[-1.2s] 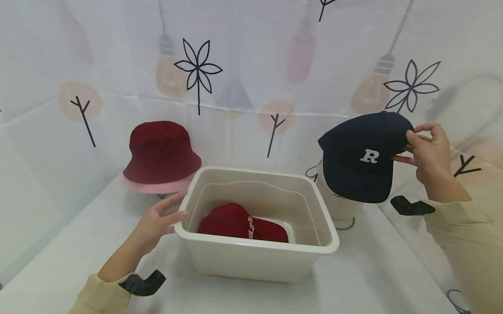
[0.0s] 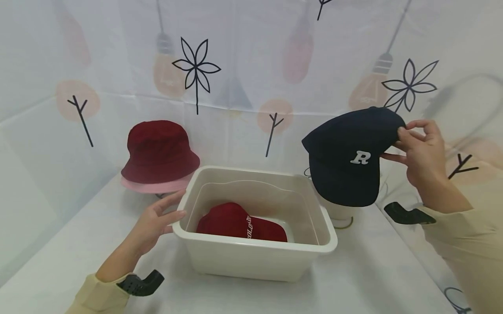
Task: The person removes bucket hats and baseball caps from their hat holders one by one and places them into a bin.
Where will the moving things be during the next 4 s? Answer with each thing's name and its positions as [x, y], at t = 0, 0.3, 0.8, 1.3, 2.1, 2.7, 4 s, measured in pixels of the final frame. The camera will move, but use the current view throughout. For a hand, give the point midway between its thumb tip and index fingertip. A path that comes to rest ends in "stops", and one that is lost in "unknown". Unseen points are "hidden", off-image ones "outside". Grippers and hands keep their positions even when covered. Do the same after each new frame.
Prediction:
navy baseball cap with white R: [350, 154] [344, 153] [327, 153] [308, 157] [284, 168] [266, 178] [247, 203]
right hand: [412, 127] [405, 126] [386, 126] [365, 128] [336, 135] [312, 143] [270, 169]

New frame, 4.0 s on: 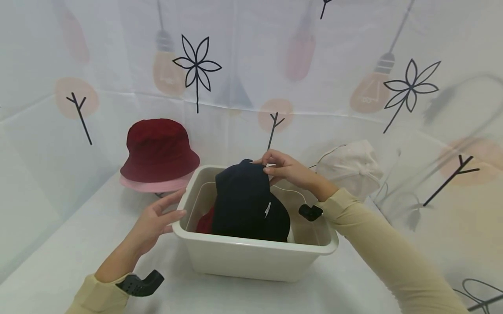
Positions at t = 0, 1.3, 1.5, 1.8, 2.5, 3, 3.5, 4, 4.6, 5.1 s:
navy baseball cap with white R: [248, 203] [232, 212] [232, 213] [230, 214] [231, 218] [236, 220] stops
right hand: [271, 168] [257, 197] [252, 204] [244, 212] [233, 225] [242, 217] [246, 204] [267, 188] [296, 192] [320, 203]

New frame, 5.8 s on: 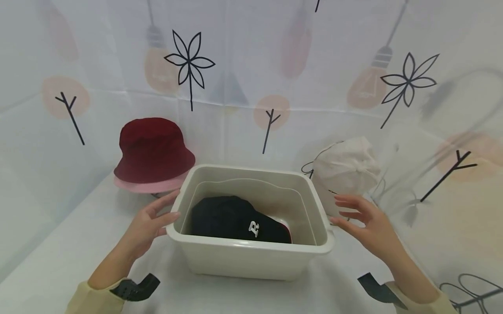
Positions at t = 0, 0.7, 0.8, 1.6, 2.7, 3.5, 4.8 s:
right hand: [342, 211] [356, 215] [357, 215] [365, 198] [374, 173] [385, 167] [405, 151]

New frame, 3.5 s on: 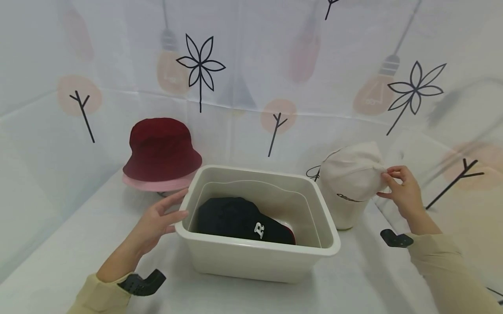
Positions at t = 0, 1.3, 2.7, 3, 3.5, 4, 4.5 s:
white baseball cap with black lettering: [350, 180] [362, 175] [383, 178] [385, 176] [383, 167] [373, 156] [357, 145]
right hand: [391, 173] [412, 157] [446, 172] [448, 170] [446, 160] [440, 145] [421, 133]

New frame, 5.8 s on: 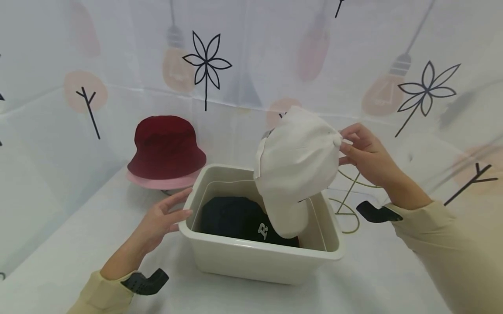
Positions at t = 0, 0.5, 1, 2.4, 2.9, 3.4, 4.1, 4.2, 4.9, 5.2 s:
white baseball cap with black lettering: [296, 167] [278, 187] [261, 201] [248, 215] [244, 218] [245, 221] [249, 221] stops
right hand: [347, 143] [318, 158] [292, 174] [272, 209] [253, 215] [241, 224] [249, 214] [251, 209] [276, 190] [288, 189]

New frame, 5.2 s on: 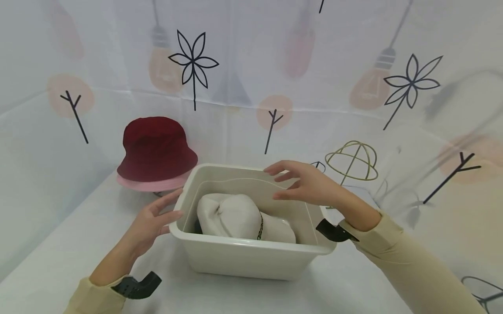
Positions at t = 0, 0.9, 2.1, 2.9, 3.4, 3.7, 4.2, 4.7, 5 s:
left hand: [187, 201] [187, 199] [187, 201] [187, 200] [177, 198] [168, 204] [157, 206] [142, 193] [139, 182]
right hand: [276, 185] [312, 202] [325, 204] stops

